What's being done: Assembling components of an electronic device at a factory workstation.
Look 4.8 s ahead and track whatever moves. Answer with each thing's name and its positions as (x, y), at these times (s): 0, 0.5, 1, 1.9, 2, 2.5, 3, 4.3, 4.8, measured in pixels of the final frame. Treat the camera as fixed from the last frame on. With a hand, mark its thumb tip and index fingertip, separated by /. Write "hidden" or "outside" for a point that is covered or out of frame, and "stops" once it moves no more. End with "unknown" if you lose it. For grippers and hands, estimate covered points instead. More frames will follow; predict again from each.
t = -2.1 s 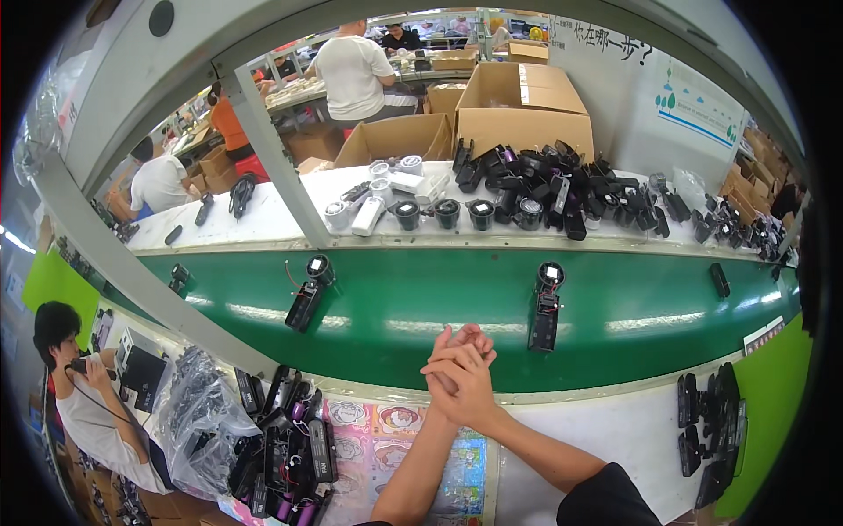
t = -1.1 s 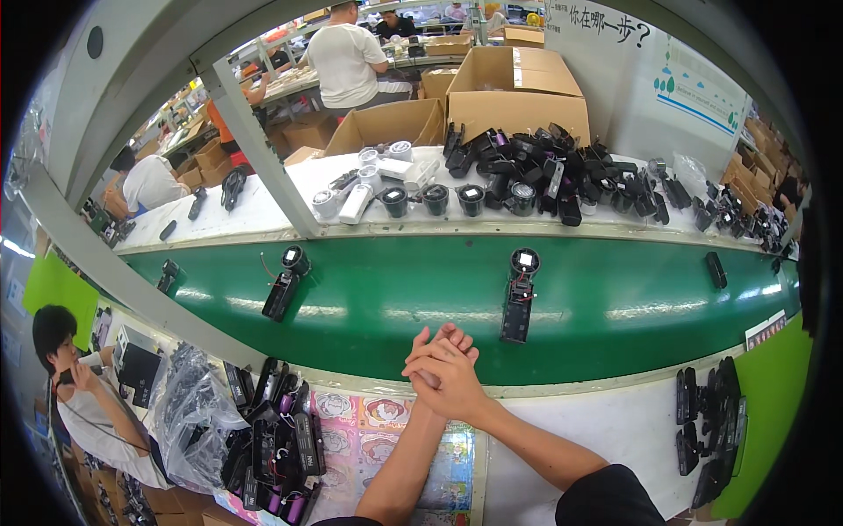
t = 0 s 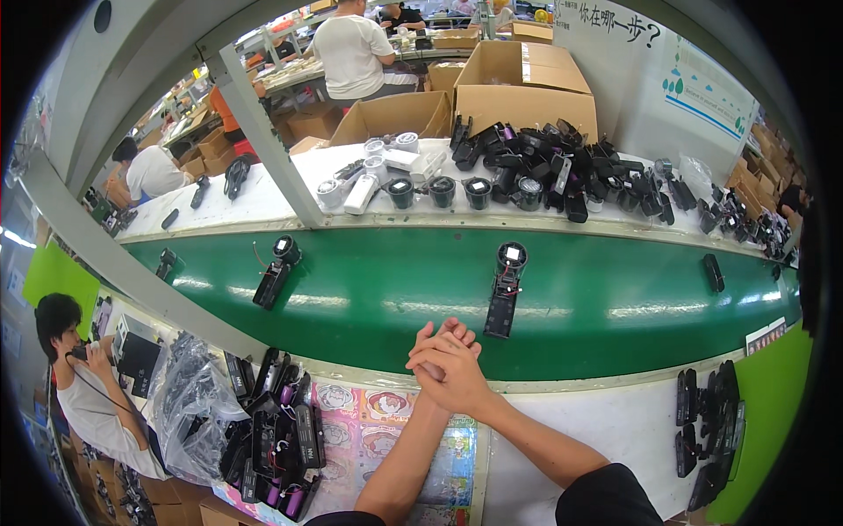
left hand: (427, 323)/(451, 324) (427, 323)/(449, 324) (424, 324)/(447, 323) (430, 317)/(470, 319) (439, 320)/(478, 324) (496, 337)/(516, 343) (483, 342)/(502, 345) (495, 340)/(508, 346) (495, 341)/(508, 347)
right hand: (428, 374)/(424, 370) (422, 371)/(419, 367) (423, 375)/(420, 373) (426, 377)/(424, 372) (440, 365)/(438, 358) unknown

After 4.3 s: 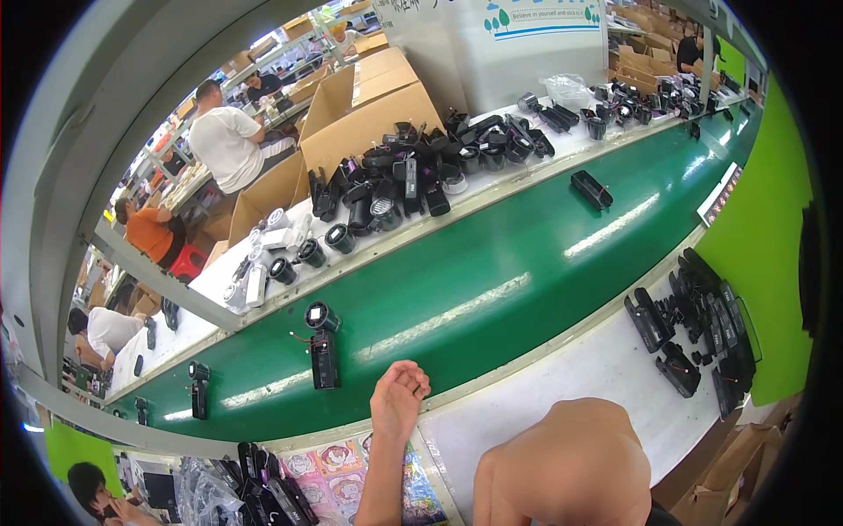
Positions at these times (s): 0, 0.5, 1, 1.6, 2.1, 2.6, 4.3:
black fan handle housing: (591, 191) (591, 191) (591, 191) (591, 191) (591, 191) (591, 191) (537, 220)
right hand: outside outside outside outside outside outside (554, 229)/(565, 211)

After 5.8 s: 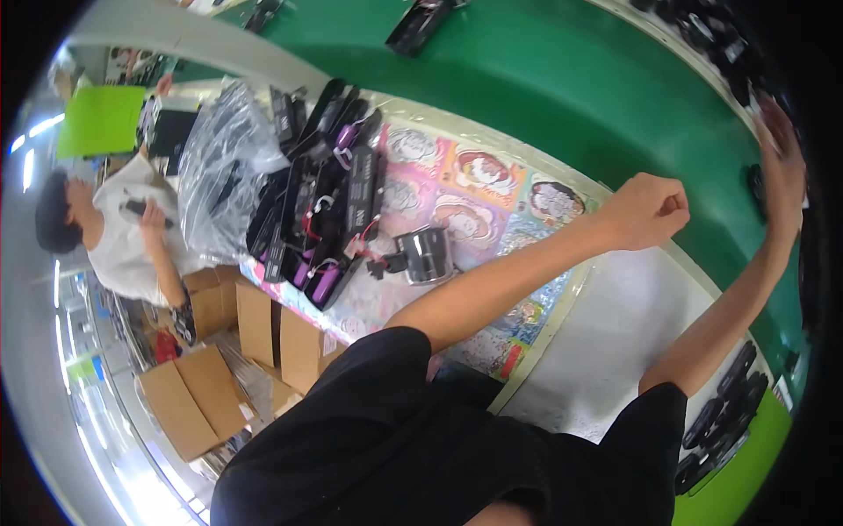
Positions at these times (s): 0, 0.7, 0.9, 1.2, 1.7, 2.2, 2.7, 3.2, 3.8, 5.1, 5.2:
round black fan head with wires: (423, 256) (593, 131) (675, 67) (655, 90) (675, 117) (697, 147) (712, 281) (644, 467) (711, 500) hidden hidden
left hand: (689, 221)/(684, 219) (696, 190)/(695, 199) (615, 97)/(646, 106) (647, 106)/(650, 96) (678, 144)/(675, 124) (705, 170)/(702, 133) (720, 304)/(738, 278) (648, 490)/(658, 473) (635, 463)/(647, 465) (690, 363)/(677, 372) (683, 292)/(674, 305)

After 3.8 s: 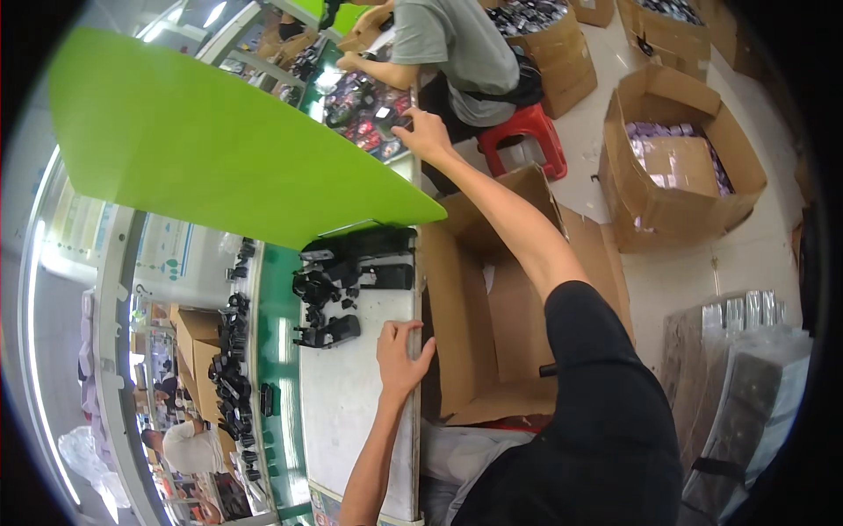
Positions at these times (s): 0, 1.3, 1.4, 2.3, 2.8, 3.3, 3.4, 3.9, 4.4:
small black plastic hinge cover: hidden hidden hidden hidden hidden (246, 499) (251, 451) (282, 372) (273, 370)
left hand: (430, 340)/(419, 326) (306, 440)/(317, 439) (298, 457)/(308, 454) (297, 441)/(303, 439) (300, 440)/(306, 438) (300, 460)/(305, 455) (301, 460)/(306, 457) (298, 434)/(275, 435) (294, 407)/(282, 409)
right hand: (397, 129)/(408, 118) (426, 369)/(422, 367) (400, 393)/(396, 391) outside outside (249, 502)/(253, 501) (239, 447)/(251, 450) (271, 365)/(285, 372) (269, 366)/(275, 371)

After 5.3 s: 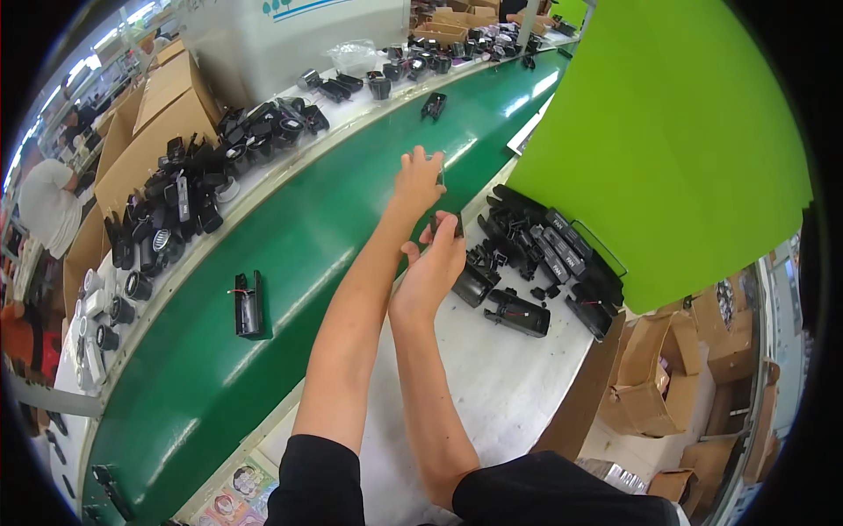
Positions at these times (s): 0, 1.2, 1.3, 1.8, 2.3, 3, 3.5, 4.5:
black fan handle housing: (248, 304) (248, 304) (248, 304) (248, 304) (248, 304) (248, 304) (248, 304) (177, 368)
round black fan head with wires: (436, 175) (215, 401) (207, 408) (220, 408) (229, 404) (251, 420) (246, 420) (239, 301)
small black plastic hinge cover: (445, 224) (200, 394) (201, 399) (220, 396) (212, 384) (223, 400) (220, 395) hidden
left hand: (447, 189)/(436, 156) (195, 413)/(198, 392) (195, 414)/(198, 393) (207, 409)/(201, 391) (213, 407)/(214, 387) (215, 407)/(224, 386) (213, 412)/(221, 397) (191, 373)/(163, 370)
right hand: (451, 217)/(434, 214) (199, 399)/(194, 395) (201, 411)/(199, 401) (220, 409)/(212, 398) (212, 388)/(200, 377) (222, 392)/(212, 387) (219, 403)/(219, 395) (235, 299)/(245, 277)

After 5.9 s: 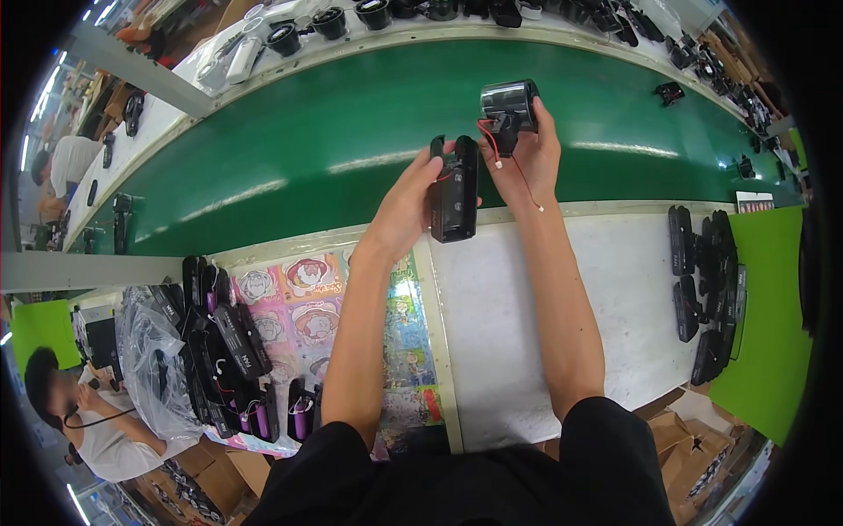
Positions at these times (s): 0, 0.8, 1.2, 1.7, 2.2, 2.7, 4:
black fan handle housing: (453, 191) (463, 192) (473, 197) (467, 197) (467, 195) (476, 201) (471, 204)
round black fan head with wires: (510, 107) (502, 105) (504, 105) (501, 108) (510, 105) (502, 112) (488, 122)
left hand: (437, 153)/(457, 143) (461, 176)/(457, 140) (466, 186)/(467, 142) (474, 192)/(465, 144) (477, 174)/(474, 149) (486, 179)/(487, 157) (481, 173)/(487, 162)
right hand: (542, 100)/(509, 97) (528, 100)/(498, 98) (531, 101)/(496, 100) (529, 101)/(492, 101) (540, 99)/(506, 97) (501, 109)/(505, 82) (482, 124)/(489, 98)

